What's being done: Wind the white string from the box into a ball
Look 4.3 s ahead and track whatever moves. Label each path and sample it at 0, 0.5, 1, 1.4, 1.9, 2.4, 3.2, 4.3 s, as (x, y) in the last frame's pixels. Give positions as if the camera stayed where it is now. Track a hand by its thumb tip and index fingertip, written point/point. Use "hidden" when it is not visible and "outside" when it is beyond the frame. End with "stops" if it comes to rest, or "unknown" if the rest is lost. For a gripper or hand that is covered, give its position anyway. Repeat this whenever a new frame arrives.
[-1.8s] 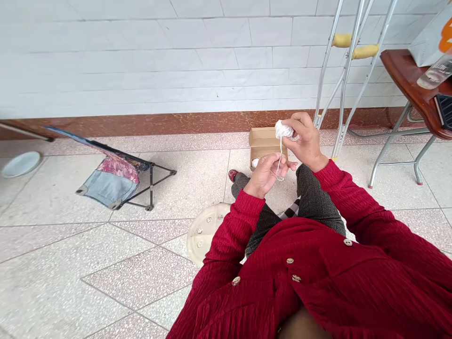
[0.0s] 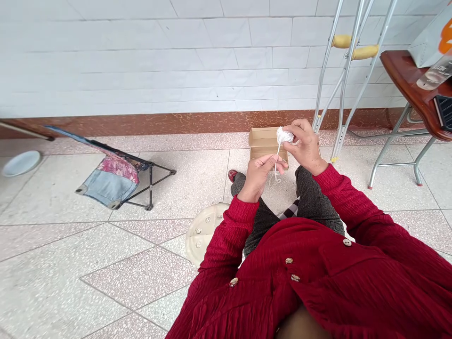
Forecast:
white ball of string: (285, 136) (282, 140) (286, 140) (283, 140) (279, 165) (282, 149) (282, 163) (283, 146)
left hand: (280, 154)/(284, 165) (275, 160)/(278, 158) (282, 155)/(285, 165) (279, 166)/(284, 176) (276, 162)/(274, 172) (280, 161)/(279, 173) (271, 153)/(271, 161) (282, 163)/(281, 174)
right hand: (287, 141)/(282, 130) (284, 145)/(279, 134) (287, 146)/(281, 136) (284, 145)/(282, 134) (284, 168)/(276, 156) (282, 154)/(283, 143) (282, 167)/(282, 158) (282, 149)/(289, 143)

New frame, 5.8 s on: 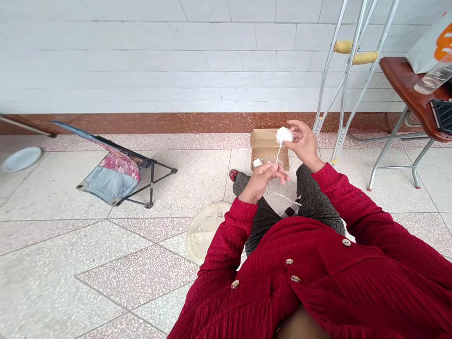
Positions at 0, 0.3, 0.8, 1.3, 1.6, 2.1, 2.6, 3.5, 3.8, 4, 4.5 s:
white ball of string: (284, 137) (285, 132) (285, 129) (301, 104) (286, 119) (289, 122) (282, 160) (289, 121) (312, 110) (331, 92) (288, 117)
left hand: (278, 163)/(281, 173) (271, 161)/(270, 150) (283, 138)/(286, 150) (279, 166)/(282, 169) (287, 137)/(287, 129) (289, 152)/(291, 163) (278, 147)/(276, 156) (281, 152)/(285, 161) (275, 175)/(277, 183) (258, 170)/(261, 179) (285, 135)/(280, 126)
right hand: (284, 142)/(286, 127) (286, 138)/(281, 123) (287, 135)/(280, 122) (301, 110)/(297, 95) (288, 124)/(282, 109) (289, 125)/(289, 115) (288, 165)/(279, 154) (290, 122)/(289, 116) (312, 107)/(315, 106) (327, 94)/(330, 86) (287, 122)/(288, 108)

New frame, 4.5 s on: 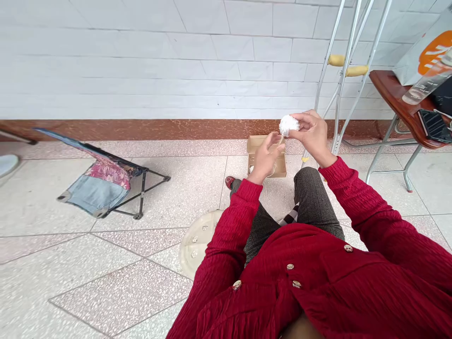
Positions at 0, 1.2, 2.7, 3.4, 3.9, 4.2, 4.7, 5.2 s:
white ball of string: (288, 125) (279, 165) (279, 173) (283, 139) (281, 153) (284, 140) (285, 180) (288, 144)
left hand: (286, 143)/(280, 134) (274, 157)/(270, 165) (272, 160)/(269, 169) (279, 165)/(280, 172) (277, 155)/(277, 164) (277, 161)/(280, 166) (276, 159)/(273, 168) (283, 167)/(284, 175)
right hand: (288, 130)/(288, 117) (282, 169)/(281, 160) (279, 175)/(278, 169) (285, 139)/(282, 138) (281, 157)/(281, 147) (285, 141)/(283, 133) (287, 180)/(282, 176) (290, 145)/(289, 139)

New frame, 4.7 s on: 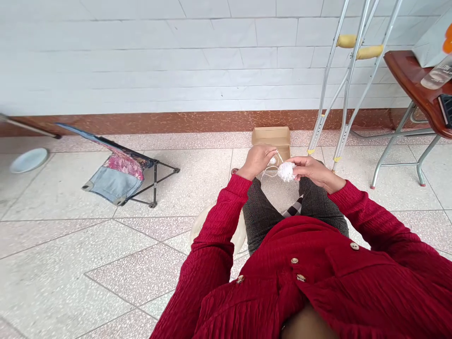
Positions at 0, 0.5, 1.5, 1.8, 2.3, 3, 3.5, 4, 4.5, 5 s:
white ball of string: (287, 171) (291, 135) (287, 150) (284, 134) (287, 130) (351, 93) (309, 89) (286, 117) (280, 141) (288, 144)
left hand: (278, 151)/(275, 160) (285, 159)/(286, 167) (283, 144)/(281, 152) (283, 154)/(284, 165) (281, 161)/(283, 164) (242, 141)/(243, 137) (248, 154)/(251, 148) (278, 135)/(285, 143) (280, 147)/(279, 155) (281, 144)/(278, 154)
right hand: (289, 172)/(284, 167) (292, 136)/(292, 129) (289, 153)/(288, 143) (288, 138)/(289, 129) (292, 130)/(293, 125) (356, 95)/(360, 93) (315, 89)/(322, 84) (286, 118)/(292, 111) (283, 142)/(285, 138) (287, 144)/(294, 139)

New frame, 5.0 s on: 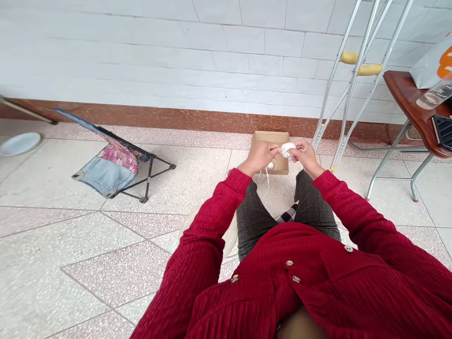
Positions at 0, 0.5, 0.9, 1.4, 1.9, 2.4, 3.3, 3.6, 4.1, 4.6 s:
white ball of string: (287, 150) (283, 143) (286, 161) (289, 128) (293, 128) (317, 108) (289, 140) (279, 173) (285, 148) (281, 150)
left hand: (281, 150)/(277, 159) (280, 157)/(281, 163) (280, 153)/(278, 160) (280, 157)/(282, 159) (273, 153)/(276, 151) (266, 169)/(266, 171) (287, 167)/(288, 176) (277, 154)/(275, 163) (284, 155)/(283, 164) (278, 156)/(279, 164)
right hand: (287, 150)/(294, 146) (286, 145)/(283, 136) (285, 163)/(289, 156) (290, 129)/(294, 128) (297, 124)/(293, 125) (319, 103)/(314, 107) (289, 137)/(294, 138) (281, 175)/(281, 167) (283, 150)/(290, 145) (281, 152)/(287, 149)

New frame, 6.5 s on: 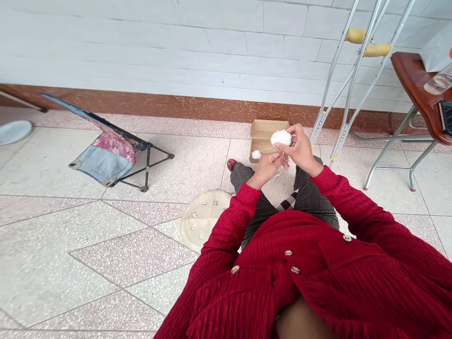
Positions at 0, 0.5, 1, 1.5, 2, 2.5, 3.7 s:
white ball of string: (281, 139) (280, 165) (294, 140) (288, 172) (299, 134) (316, 125) (345, 90)
left hand: (287, 157)/(288, 167) (274, 160)/(274, 165) (290, 167)/(291, 176) (281, 160)/(281, 166) (283, 158)/(284, 157) (249, 134)/(254, 138) (257, 150)/(258, 156)
right hand: (275, 144)/(285, 133) (281, 169)/(281, 160) (292, 144)/(300, 135) (293, 176)/(287, 166) (303, 137)/(297, 130) (320, 127)/(315, 121) (348, 94)/(352, 89)

